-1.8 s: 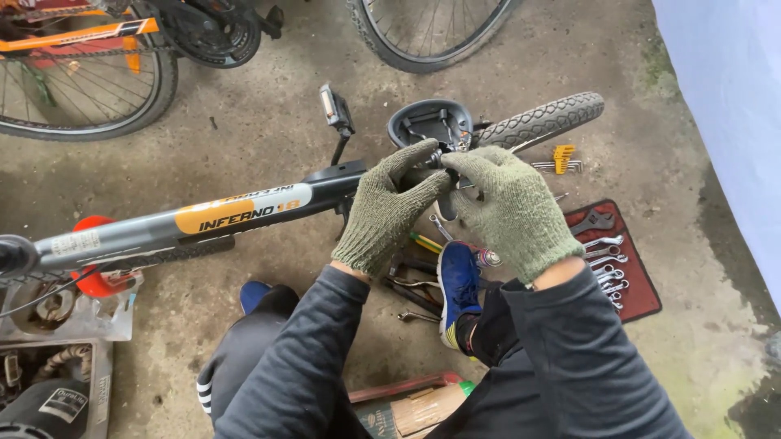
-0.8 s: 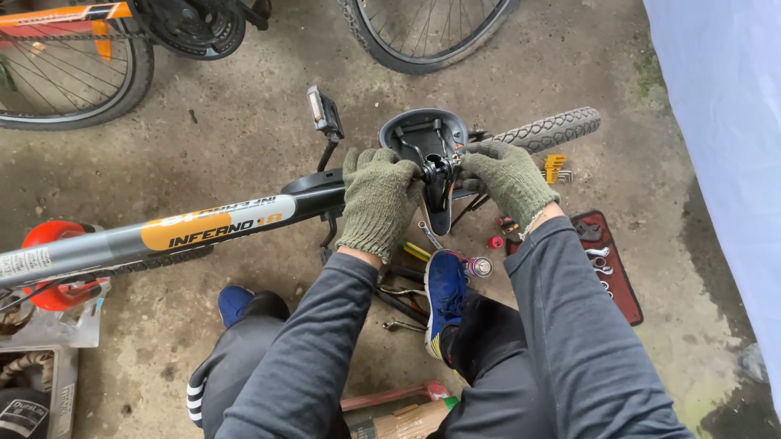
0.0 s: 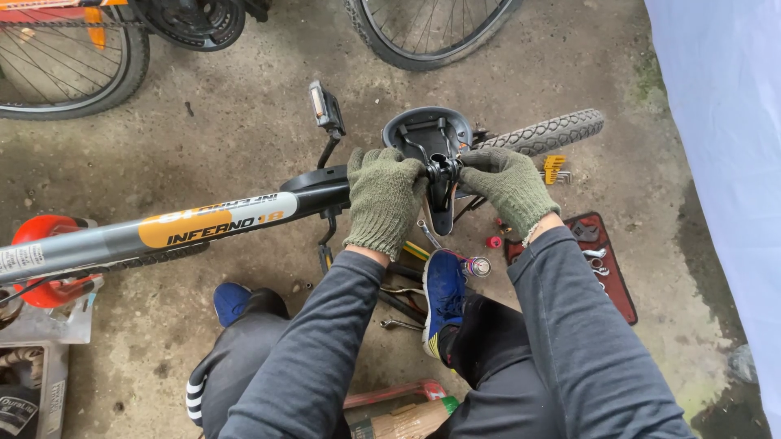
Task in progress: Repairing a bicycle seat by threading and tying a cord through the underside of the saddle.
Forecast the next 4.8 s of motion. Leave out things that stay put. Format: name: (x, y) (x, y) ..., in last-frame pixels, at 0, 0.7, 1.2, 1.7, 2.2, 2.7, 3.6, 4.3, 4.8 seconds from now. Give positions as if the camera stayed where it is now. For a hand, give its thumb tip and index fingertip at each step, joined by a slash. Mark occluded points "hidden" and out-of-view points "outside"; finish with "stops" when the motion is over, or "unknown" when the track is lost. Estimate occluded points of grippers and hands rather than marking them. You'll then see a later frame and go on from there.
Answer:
black bicycle saddle: (432, 155) (433, 154) (433, 155) (434, 152) (438, 150) (439, 151) (436, 153) (439, 165) (422, 206)
left hand: (424, 186)/(420, 171) (424, 182)/(421, 171) (424, 179)/(420, 171) (425, 181)/(423, 171) (425, 181)/(423, 169) (429, 187)/(425, 165) (420, 186)/(418, 175) (410, 181)/(401, 151) (345, 284)/(340, 266)
right hand: (456, 173)/(458, 158) (462, 179)/(466, 157) (468, 176)/(468, 159) (461, 176)/(459, 159) (463, 177)/(461, 160) (464, 180)/(465, 159) (464, 180)/(460, 163) (484, 192)/(492, 178) (406, 333)/(423, 321)

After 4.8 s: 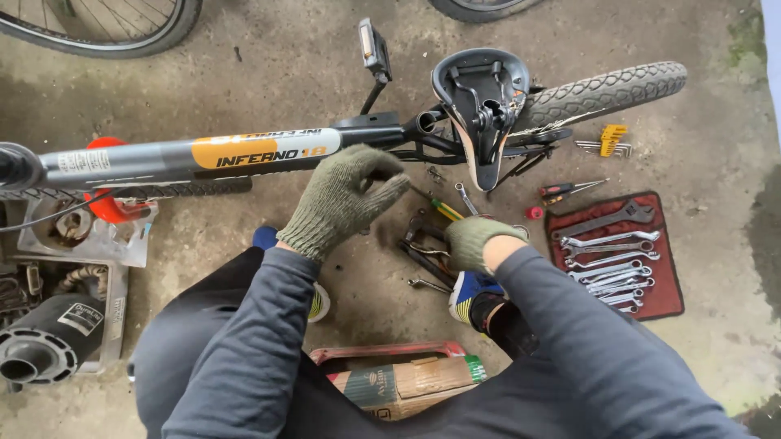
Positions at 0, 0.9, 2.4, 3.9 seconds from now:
thin beige brush: hidden hidden (398, 132) (404, 107)
left hand: (406, 182)/(402, 168) (54, 108)/(84, 89) (358, 100)/(375, 111) (380, 100)/(381, 84)
right hand: (448, 266)/(464, 260) (449, 232)/(448, 232) (423, 179)/(417, 123) (416, 161)/(401, 157)

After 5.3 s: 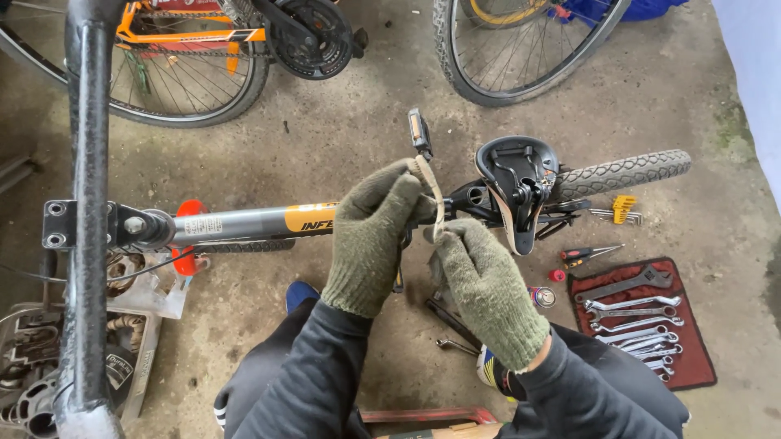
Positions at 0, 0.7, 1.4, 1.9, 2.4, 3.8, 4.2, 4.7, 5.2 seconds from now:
left hand: (410, 182)/(413, 168) (408, 177)/(411, 162) (415, 188)/(428, 173) (404, 180)/(416, 166) (412, 186)/(412, 169) (414, 182)/(411, 170) (408, 179)/(407, 167) (429, 184)/(422, 170) (400, 182)/(398, 169)
right hand: (444, 244)/(429, 239) (437, 231)/(427, 237) (437, 234)/(434, 230) (441, 235)/(433, 226) (434, 231)/(426, 226) (448, 239)/(428, 221) (443, 245)/(429, 239) (449, 237)/(431, 232) (437, 242)/(426, 237)

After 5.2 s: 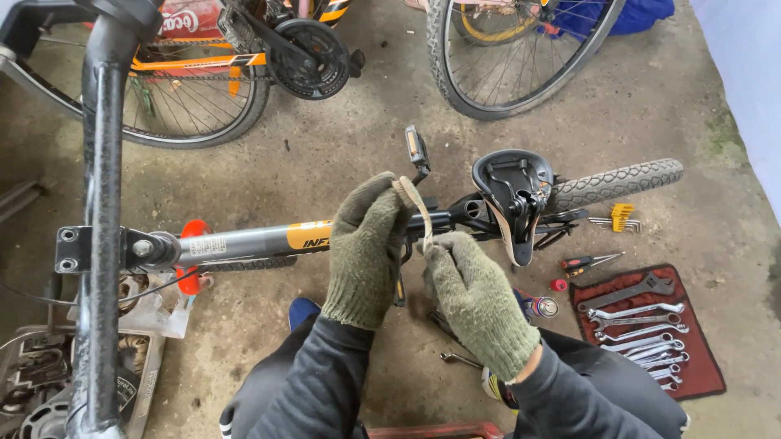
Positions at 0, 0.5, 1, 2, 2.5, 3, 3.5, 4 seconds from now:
thin beige brush: (421, 210) (428, 208) (436, 202) (427, 206) (435, 202) (431, 207) (423, 206) (433, 204)
left hand: (391, 196)/(389, 184) (397, 192)/(380, 166) (422, 199)/(399, 170) (407, 184)/(376, 161) (420, 194)/(394, 171) (412, 191)/(383, 163) (407, 189)/(377, 165) (418, 199)/(389, 172)
right hand: (428, 254)/(419, 248) (439, 256)/(425, 254) (446, 244)/(425, 231) (437, 248)/(426, 241) (445, 250)/(433, 242) (432, 263)/(427, 237) (427, 253)/(422, 246) (432, 247)/(429, 241)

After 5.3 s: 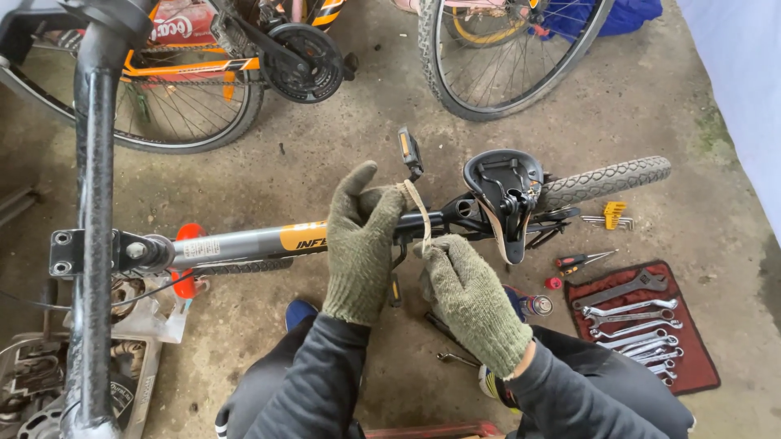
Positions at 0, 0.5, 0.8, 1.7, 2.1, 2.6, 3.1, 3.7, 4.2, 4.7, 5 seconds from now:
left hand: (401, 192)/(372, 166) (400, 193)/(374, 167) (399, 184)/(368, 158) (409, 203)/(406, 185) (399, 201)/(405, 185) (394, 196)/(400, 178) (395, 194)/(400, 178) (397, 196)/(401, 182) (395, 193)/(401, 178) (403, 202)/(404, 187) (405, 221)/(410, 199)
right hand: (430, 259)/(415, 258) (420, 264)/(404, 256) (415, 260)/(408, 251) (432, 252)/(423, 248) (424, 247)/(421, 240) (432, 259)/(425, 250) (435, 255)/(428, 245) (431, 254)/(429, 248) (430, 256)/(422, 250) (437, 256)/(427, 245) (435, 268)/(426, 255)

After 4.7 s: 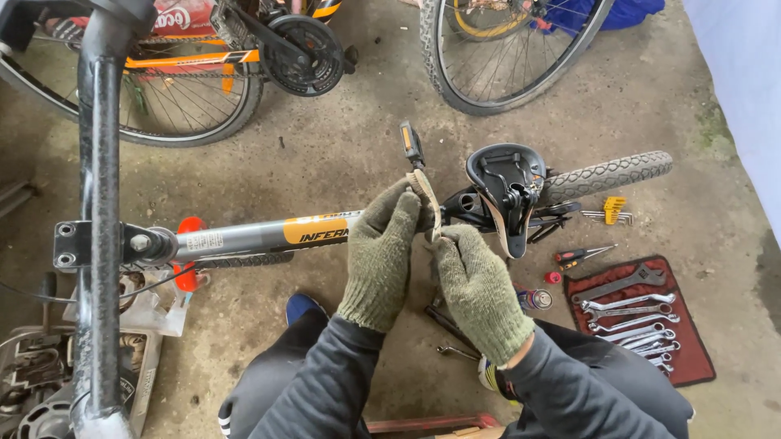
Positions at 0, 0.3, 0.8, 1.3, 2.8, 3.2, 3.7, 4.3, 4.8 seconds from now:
left hand: (407, 194)/(408, 179) (409, 214)/(414, 192) (414, 210)/(420, 185) (404, 196)/(409, 182) (405, 194)/(414, 178) (411, 198)/(419, 185) (392, 190)/(404, 177) (422, 202)/(424, 196) (411, 193)/(415, 186)
right hand: (441, 249)/(432, 238) (439, 261)/(430, 248) (444, 250)/(438, 237) (439, 253)/(432, 249) (442, 244)/(437, 234) (453, 240)/(447, 229) (451, 242)/(442, 240) (450, 236)/(445, 227) (446, 247)/(438, 236)

